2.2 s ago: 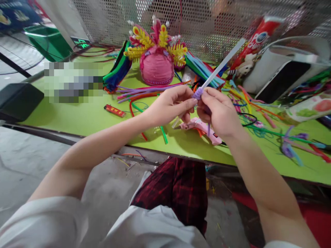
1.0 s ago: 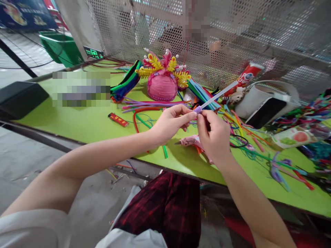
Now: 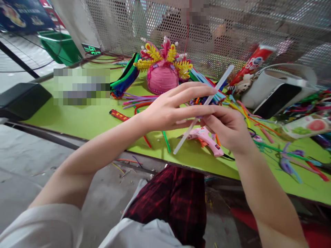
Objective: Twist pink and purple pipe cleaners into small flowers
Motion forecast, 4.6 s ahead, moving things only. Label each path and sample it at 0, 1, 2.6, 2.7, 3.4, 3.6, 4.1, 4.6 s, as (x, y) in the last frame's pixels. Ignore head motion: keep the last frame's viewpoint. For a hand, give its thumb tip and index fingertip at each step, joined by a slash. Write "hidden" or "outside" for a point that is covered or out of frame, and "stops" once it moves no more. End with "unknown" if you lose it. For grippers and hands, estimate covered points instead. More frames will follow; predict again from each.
purple pipe cleaner: (201, 118) (201, 104) (207, 103) (206, 106) (206, 113) (205, 110) (206, 117) (201, 97)
translucent glue stick: (203, 109) (201, 104) (215, 103) (215, 106) (214, 112) (214, 111) (215, 117) (224, 85)
left hand: (196, 122)/(214, 110) (205, 100)/(194, 114) (203, 104)/(199, 102) (203, 108)/(195, 105) (204, 114)/(199, 111) (206, 111)/(196, 109) (205, 118)/(200, 116) (203, 98)/(198, 97)
right hand: (203, 114)/(197, 120) (197, 112)/(197, 115) (217, 106)/(218, 103) (218, 110)/(221, 108) (212, 115)/(213, 112) (213, 115)/(214, 114) (213, 120)/(210, 120) unknown

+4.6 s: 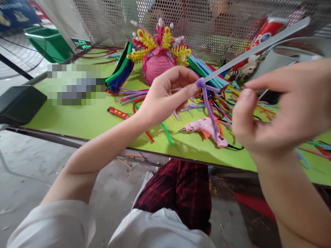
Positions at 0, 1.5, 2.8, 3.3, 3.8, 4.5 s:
purple pipe cleaner: (201, 85) (195, 93) (199, 88) (201, 92) (198, 88) (202, 92)
translucent glue stick: (228, 67) (208, 77) (208, 75) (226, 79) (214, 74) (223, 78)
left hand: (204, 85)/(198, 85) (199, 99)/(195, 87) (205, 94)/(191, 90) (203, 98)/(193, 93) (205, 96)/(196, 95) (200, 98)/(204, 97)

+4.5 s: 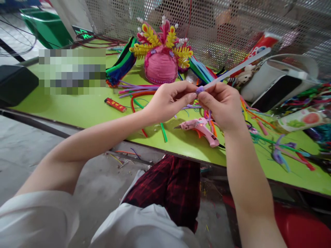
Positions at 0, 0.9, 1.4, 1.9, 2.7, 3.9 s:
purple pipe cleaner: (200, 90) (197, 98) (202, 80) (217, 87) (227, 97) (201, 105)
translucent glue stick: (220, 79) (216, 98) (196, 68) hidden hidden (174, 78)
left hand: (197, 96)/(201, 96) (189, 99)/(189, 96) (189, 80)/(190, 72) (141, 62)/(140, 55) unknown
right hand: (197, 92)/(198, 96) (214, 99)/(220, 84) (208, 79)/(209, 82) (223, 90)/(224, 88) (229, 95)/(227, 96) (200, 108)/(201, 106)

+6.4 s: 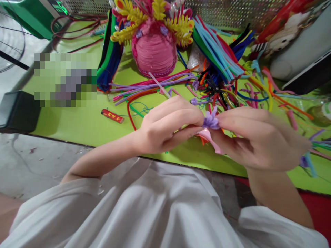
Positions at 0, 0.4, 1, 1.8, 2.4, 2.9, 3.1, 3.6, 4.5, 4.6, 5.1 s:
purple pipe cleaner: (210, 121) (212, 119) (217, 115) (205, 123) (201, 118) (199, 118) (199, 118) (200, 117) (198, 116) (198, 117) (202, 131)
left hand: (201, 130)/(205, 128) (204, 130)/(202, 125) (200, 137)/(212, 122) (186, 110)/(199, 99) (195, 128)/(199, 123) (194, 123)/(198, 121) (195, 124)/(197, 122) (195, 122)/(194, 124) (198, 118)/(192, 127) (198, 121)/(194, 127) (192, 134)/(201, 132)
right hand: (205, 129)/(210, 121) (203, 132)/(202, 135) (202, 126)/(209, 126) (206, 127)/(215, 125) (201, 119)/(202, 120) (195, 126)/(201, 125) (193, 127)/(200, 124) (194, 126)/(200, 125) (198, 125)/(194, 116) (199, 124)/(196, 118) (199, 132)/(199, 129)

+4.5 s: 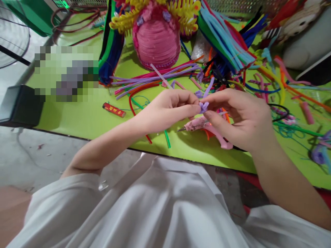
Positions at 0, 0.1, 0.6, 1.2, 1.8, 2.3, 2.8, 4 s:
purple pipe cleaner: (204, 106) (204, 108) (209, 122) (209, 122) (208, 123) (207, 109) (206, 111) (204, 120)
left hand: (204, 109)/(198, 118) (204, 111)/(199, 118) (198, 125)/(209, 123) (196, 131)/(199, 124) (200, 123)/(204, 124) (199, 116)/(200, 111) (198, 113)/(199, 117) (196, 125)/(191, 118)
right hand: (204, 116)/(200, 106) (205, 115)/(202, 108) (205, 122)/(205, 120) (200, 123)/(205, 122) (204, 124)/(207, 119) (206, 113)/(208, 107) (206, 115)/(210, 109) (198, 123)/(205, 114)

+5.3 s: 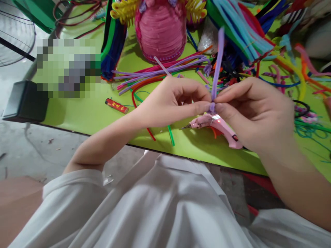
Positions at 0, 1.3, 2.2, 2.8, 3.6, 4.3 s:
purple pipe cleaner: (213, 106) (209, 108) (209, 102) (214, 103) (212, 94) (213, 102)
left hand: (212, 104)/(206, 107) (208, 109)/(203, 114) (201, 107)/(199, 111) (211, 106)/(207, 113) (221, 89)/(205, 106) (212, 108)/(208, 103)
right hand: (212, 108)/(216, 106) (210, 115)/(214, 117) (209, 110)/(212, 109) (210, 113)/(216, 112) (210, 104)/(214, 99) (213, 108)/(215, 102)

